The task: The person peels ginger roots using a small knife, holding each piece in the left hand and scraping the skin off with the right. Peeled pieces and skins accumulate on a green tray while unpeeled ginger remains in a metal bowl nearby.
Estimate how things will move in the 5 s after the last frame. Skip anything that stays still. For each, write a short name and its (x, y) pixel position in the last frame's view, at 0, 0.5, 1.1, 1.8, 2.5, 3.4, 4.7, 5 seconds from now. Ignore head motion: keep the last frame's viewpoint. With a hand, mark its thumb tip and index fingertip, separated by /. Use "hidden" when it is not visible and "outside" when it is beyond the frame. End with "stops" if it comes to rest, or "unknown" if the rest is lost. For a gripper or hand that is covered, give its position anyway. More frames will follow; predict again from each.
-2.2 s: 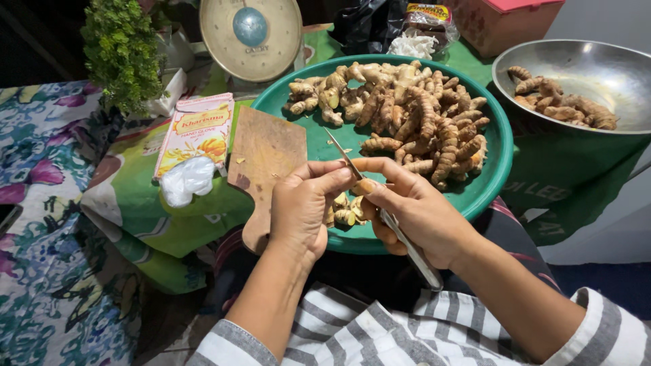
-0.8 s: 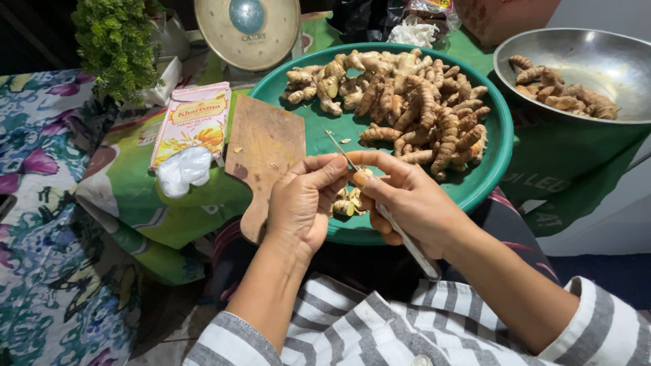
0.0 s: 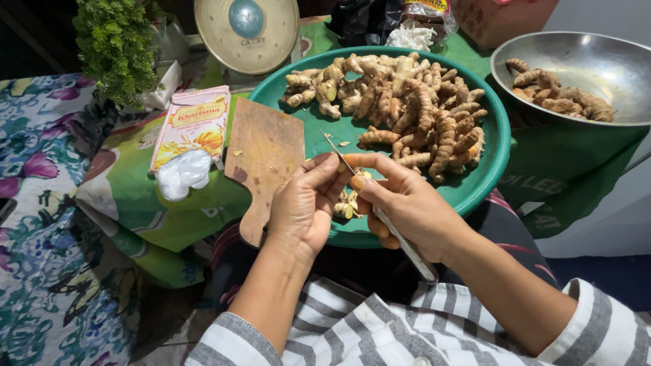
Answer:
small metal knife: (380, 210) (383, 213) (382, 209) (385, 206) (403, 189) (412, 183) (380, 213) (380, 215)
small yellow ginger chunk: (338, 165) (340, 168) (335, 167) (335, 166) (314, 166) (383, 204) stops
small knobby ginger piece: hidden hidden hidden hidden (323, 209) hidden (335, 159) (339, 161)
left hand: (329, 161)/(327, 158) (333, 163)/(330, 162) (329, 165)/(327, 160) (326, 164)/(325, 164) (317, 158)/(310, 152) (338, 188)/(341, 186) (332, 163)/(330, 150) (336, 164)/(332, 153)
right hand: (358, 182)/(342, 165) (359, 181)/(343, 166) (365, 188)/(341, 161) (371, 179)/(349, 158) (399, 152)/(376, 150) (411, 135)/(404, 164) (359, 184)/(340, 158) (357, 181)/(340, 171)

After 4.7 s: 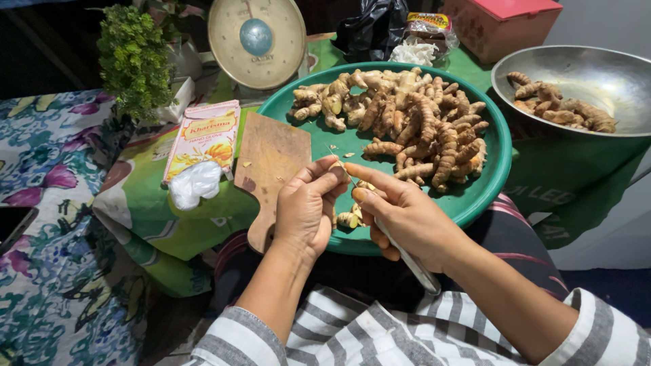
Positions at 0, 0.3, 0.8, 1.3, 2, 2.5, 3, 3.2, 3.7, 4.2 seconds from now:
small metal knife: (380, 222) (381, 223) (380, 224) (385, 216) (382, 218) (399, 166) (393, 208) stops
small knobby ginger piece: (338, 169) (341, 171) (344, 179) (331, 180) (329, 179) (334, 157) (355, 152) (355, 151) (353, 160) (355, 166)
left hand: (335, 173)/(333, 161) (338, 174)/(335, 164) (340, 175)/(339, 167) (334, 178)/(332, 166) (332, 180)/(324, 166) (330, 160)/(326, 146) (350, 160)/(347, 146) (352, 158)/(349, 145) (355, 163)/(349, 153) (359, 167)/(356, 157)
right hand: (360, 193)/(342, 168) (358, 190)/(342, 181) (354, 191)/(347, 181) (375, 180)/(361, 187) (371, 185)/(360, 201) (390, 126)/(374, 126) (377, 185)/(366, 150) (379, 183)/(364, 153) (374, 184)/(360, 158) (374, 184)/(364, 167)

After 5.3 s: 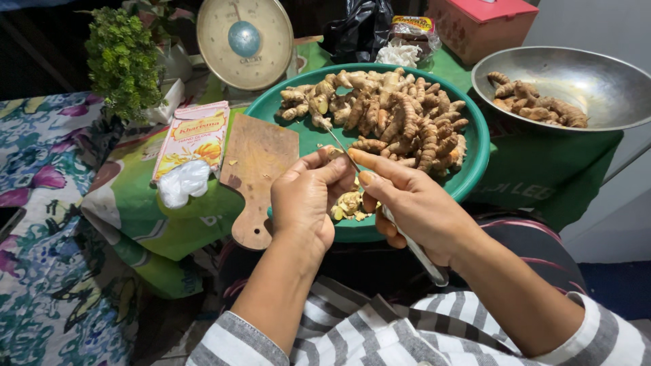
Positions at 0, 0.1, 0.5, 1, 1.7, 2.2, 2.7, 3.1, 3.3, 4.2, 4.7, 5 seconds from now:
small knobby ginger piece: (335, 156) (334, 155) (344, 162) (339, 156) (341, 158) (345, 163) (347, 161) (345, 157) (349, 159) (337, 157) (333, 156) (345, 161)
left hand: (340, 159)/(333, 152) (342, 159)/(335, 151) (351, 162)/(341, 154) (345, 155)/(337, 151) (345, 158)/(337, 153) (348, 160)/(339, 155) (353, 160)/(343, 154) (349, 155)/(338, 152) (355, 160)/(344, 155) (336, 162)/(333, 147) (336, 160)/(332, 148) (349, 161)/(343, 153)
right hand: (367, 185)/(353, 155) (367, 180)/(352, 157) (364, 171)/(352, 166) (366, 173)/(347, 157) (366, 179)/(349, 160) (366, 178)/(349, 161) (367, 170)/(355, 163) (366, 168)/(350, 159) (371, 166)/(363, 167) (363, 179)/(353, 156) (363, 183)/(347, 156) (362, 172)/(352, 163)

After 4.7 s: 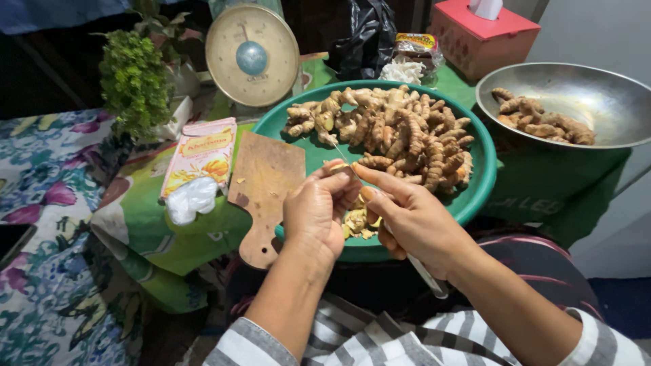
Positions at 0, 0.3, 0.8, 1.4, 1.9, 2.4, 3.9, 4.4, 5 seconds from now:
small metal knife: (388, 223) (393, 224) (390, 218) (395, 214) (402, 217) (415, 206) (385, 220) stops
small knobby ginger piece: (341, 170) (352, 174) (352, 174) (355, 178) (347, 175) (341, 171) (341, 177) stops
left hand: (343, 174)/(339, 162) (356, 175)/(350, 167) (355, 173)/(350, 166) (360, 178)/(356, 169) (350, 176)/(343, 168) (339, 175)/(335, 160) (347, 180)/(346, 167) stops
right hand: (370, 197)/(354, 170) (369, 186)/(359, 177) (372, 186)/(358, 174) (381, 185)/(371, 181) (391, 181)/(369, 190) (419, 166)/(395, 174) (368, 200)/(353, 178) (370, 201)/(350, 177) (366, 200)/(351, 182)

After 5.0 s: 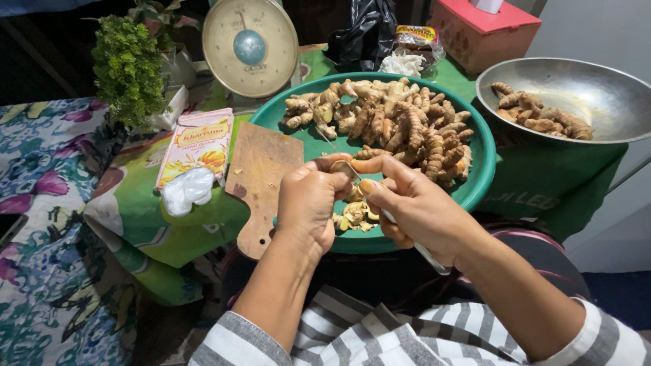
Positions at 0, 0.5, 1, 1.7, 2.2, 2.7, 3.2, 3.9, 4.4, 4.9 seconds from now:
small metal knife: (384, 208) (387, 207) (403, 200) (378, 206) (386, 209) (396, 201) (384, 209) (394, 207) (390, 205) (381, 212)
left hand: (347, 174)/(347, 159) (351, 172)/(351, 163) (346, 170)/(340, 159) (342, 175)/(339, 159) (352, 173)/(349, 163) (355, 171)/(354, 161) (345, 177)/(343, 158) (353, 170)/(348, 157) (341, 174)/(334, 168) (341, 172)/(336, 162)
right hand: (366, 190)/(351, 172) (369, 184)/(363, 176) (395, 166)/(377, 176) (363, 191)/(348, 166) (368, 179)/(358, 171) (386, 168)/(364, 161) (370, 192)/(352, 162) (387, 172)/(366, 166) (376, 180)/(373, 182) (371, 192)/(354, 166)

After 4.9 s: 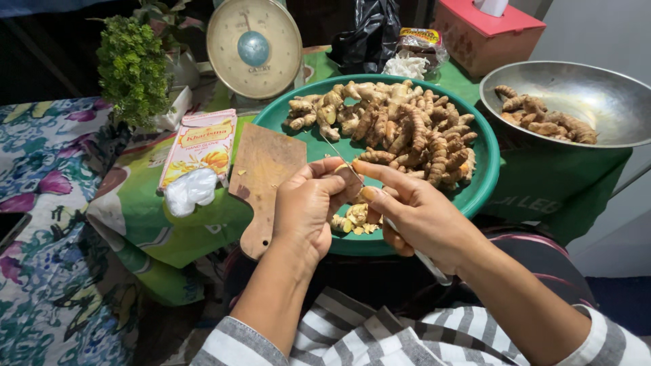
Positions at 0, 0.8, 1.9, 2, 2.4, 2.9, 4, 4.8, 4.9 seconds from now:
small metal knife: (384, 215) (392, 209) (395, 208) (392, 212) (392, 214) (388, 217) (390, 212) stops
left hand: (344, 174)/(339, 164) (355, 171)/(351, 161) (350, 173)/(339, 156) (347, 173)/(338, 154) (350, 173)/(336, 151) (358, 173)/(346, 152) (351, 171)/(341, 152) (359, 177)/(346, 155) (360, 178)/(347, 155)
right hand: (374, 195)/(357, 168) (378, 188)/(363, 164) (382, 186)/(368, 162) (378, 192)/(365, 163) (376, 190)/(358, 169) (373, 188)/(363, 176) (377, 191)/(358, 173) (377, 186)/(366, 178) (377, 183)/(368, 178)

